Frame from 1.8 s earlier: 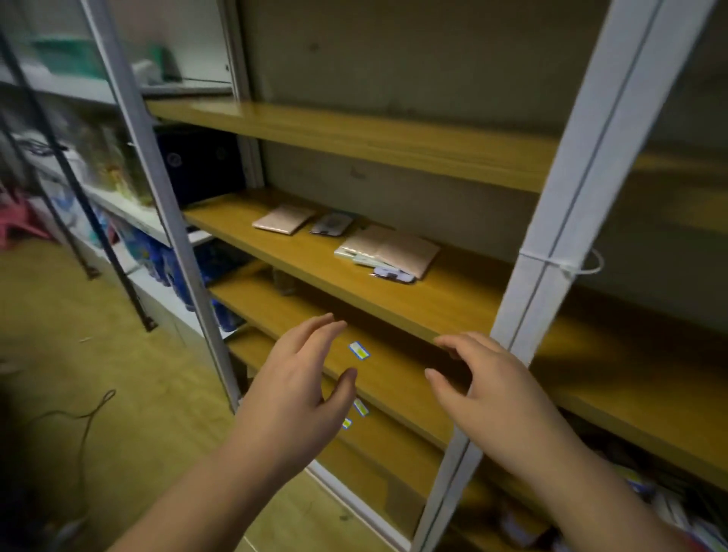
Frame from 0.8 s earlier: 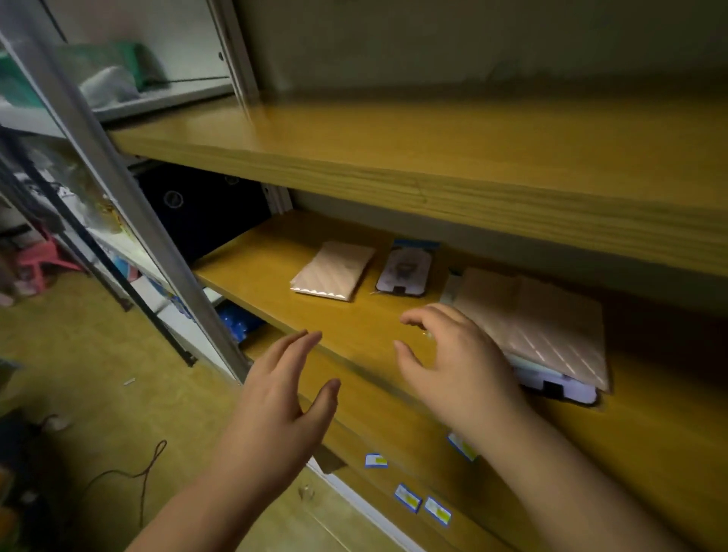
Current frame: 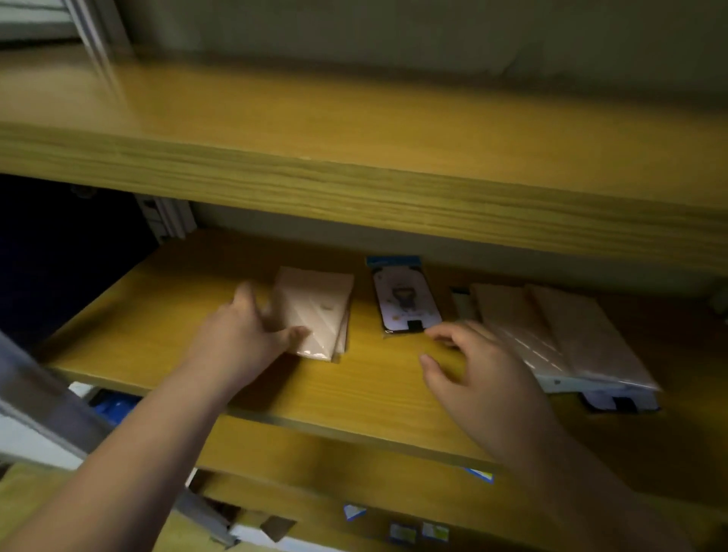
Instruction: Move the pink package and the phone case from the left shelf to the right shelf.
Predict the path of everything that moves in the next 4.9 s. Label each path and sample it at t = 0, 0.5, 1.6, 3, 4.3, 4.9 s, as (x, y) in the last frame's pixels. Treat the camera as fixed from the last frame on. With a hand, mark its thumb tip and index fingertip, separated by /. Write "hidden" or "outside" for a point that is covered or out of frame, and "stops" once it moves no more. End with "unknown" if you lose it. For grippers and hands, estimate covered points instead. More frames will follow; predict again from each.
pink quilted package: (312, 311) (274, 309) (360, 333) outside outside outside
purple cartoon phone case: (404, 297) (404, 297) (516, 352) hidden hidden outside
left hand: (311, 327)/(251, 291) (266, 317)/(252, 311) (341, 355)/(337, 324) outside outside outside
right hand: (423, 357)/(421, 327) (390, 306)/(424, 305) (541, 363)/(544, 359) unknown

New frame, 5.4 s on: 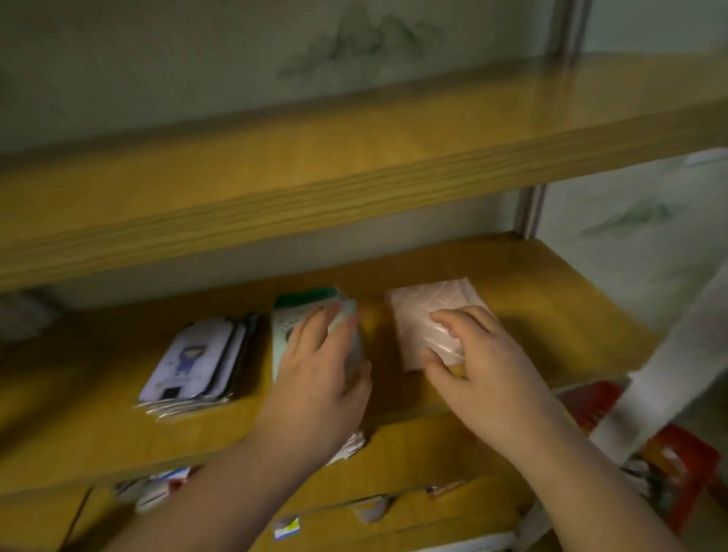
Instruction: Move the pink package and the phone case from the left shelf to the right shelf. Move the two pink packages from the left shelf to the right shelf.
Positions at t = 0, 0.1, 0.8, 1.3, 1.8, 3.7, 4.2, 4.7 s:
left hand: (366, 367)/(357, 319) (317, 367)/(305, 324) outside outside outside outside outside outside
right hand: (423, 350)/(428, 309) (375, 350)/(381, 310) outside outside outside unknown

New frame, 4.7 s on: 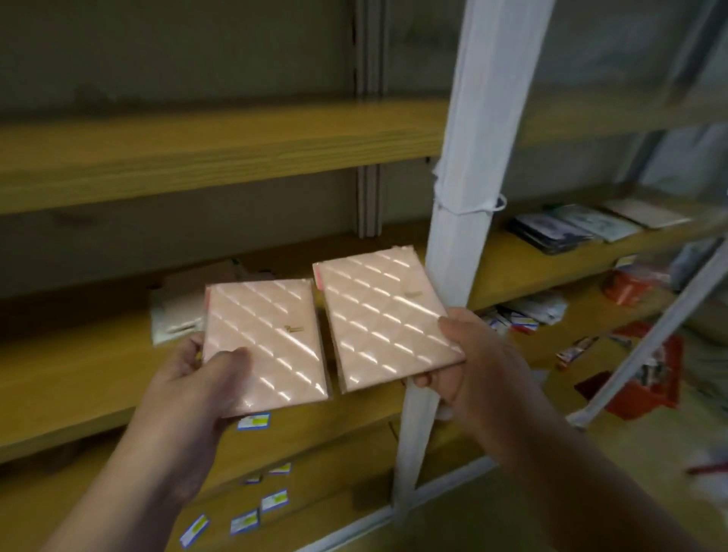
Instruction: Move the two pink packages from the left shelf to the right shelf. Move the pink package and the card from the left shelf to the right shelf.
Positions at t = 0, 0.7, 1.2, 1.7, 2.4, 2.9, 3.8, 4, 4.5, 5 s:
pink quilted package: (265, 345) (599, 341) (639, 236) (655, 221) (659, 207) (684, 220) hidden hidden hidden hidden
pink quilted package: (384, 316) (705, 345) outside outside (722, 209) (657, 203) (654, 209) stops
left hand: (246, 356)/(245, 336) (576, 342)/(560, 320) (637, 241)/(627, 223) (653, 225)/(644, 214) (660, 206)/(635, 197) (669, 215)/(653, 195) (615, 276)/(580, 247) (582, 331)/(540, 293) (414, 438)/(355, 400) (241, 359)/(195, 334)
right hand: (431, 325)/(422, 318) outside outside outside outside (696, 191)/(692, 203) (641, 252)/(623, 238) (604, 291)/(579, 272) (434, 364)/(404, 340) (274, 324)/(262, 304)

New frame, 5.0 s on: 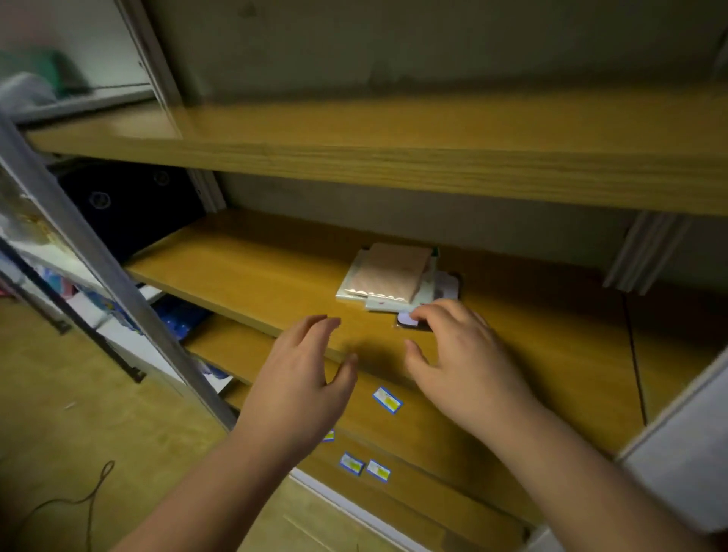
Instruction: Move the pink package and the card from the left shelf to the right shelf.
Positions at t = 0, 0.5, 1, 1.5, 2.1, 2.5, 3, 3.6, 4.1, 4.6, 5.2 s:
pink quilted package: (390, 271) (390, 271) (363, 265) (340, 268) (349, 266) (392, 349) outside outside outside outside outside
green footprint card with bear: (407, 298) (407, 298) (407, 298) (421, 281) (436, 289) (521, 402) outside hidden outside outside outside
left hand: (358, 355)/(341, 309) (403, 273)/(372, 251) (363, 263)/(356, 247) (328, 262)/(334, 256) (332, 258)/(342, 251) (370, 345)/(396, 325) outside outside outside unknown
right hand: (406, 340)/(409, 313) (415, 315)/(426, 296) (402, 303)/(424, 291) (409, 282)/(452, 288) (445, 278)/(454, 287) (563, 421)/(562, 427) unknown

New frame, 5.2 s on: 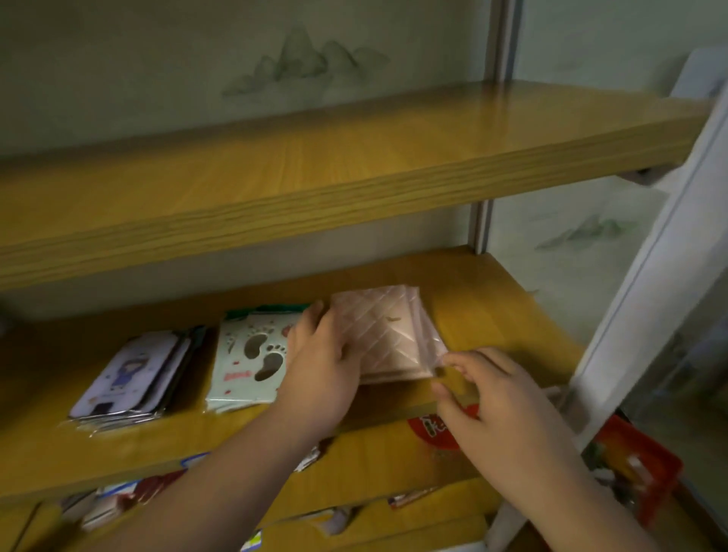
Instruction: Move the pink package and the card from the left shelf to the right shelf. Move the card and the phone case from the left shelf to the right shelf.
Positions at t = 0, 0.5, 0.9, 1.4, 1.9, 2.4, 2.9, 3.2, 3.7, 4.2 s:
left hand: (351, 340)/(342, 304) (187, 434)/(183, 392) outside outside outside outside outside outside outside outside
right hand: (432, 386)/(430, 352) (245, 407)/(258, 365) outside outside outside outside outside outside outside outside

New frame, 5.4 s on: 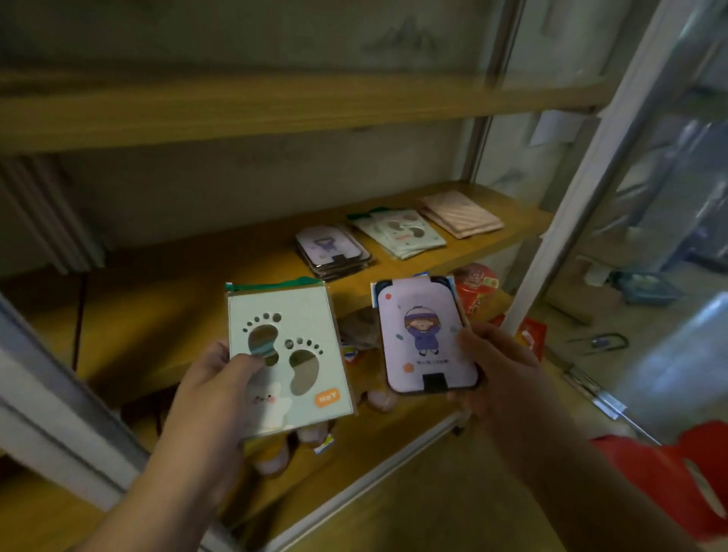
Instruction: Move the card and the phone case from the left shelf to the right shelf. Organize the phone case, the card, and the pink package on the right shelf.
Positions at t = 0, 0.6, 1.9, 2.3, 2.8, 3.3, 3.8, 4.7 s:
green footprint card with orange label: (287, 356) (280, 259) (422, 220) stops
purple cartoon phone case: (423, 335) (337, 231) (364, 220) (364, 220) hidden hidden hidden hidden
stack of purple phone cases: (332, 252) (332, 252) (332, 252) (332, 252) (329, 241) (328, 243) (333, 232) (314, 254)
left hand: (264, 353)/(263, 336) (260, 256)/(265, 254) (424, 215)/(402, 215) (368, 223)/(348, 222) (339, 244)/(328, 244) (328, 231)/(318, 227) (338, 255)/(304, 221) (316, 244)/(288, 252)
right hand: (458, 334)/(448, 335) (354, 225)/(364, 238) (487, 211)/(471, 205) (434, 214)/(414, 211) (336, 245)/(330, 230) (340, 253)/(349, 219) (334, 246)/(333, 221) (333, 222)/(335, 224)

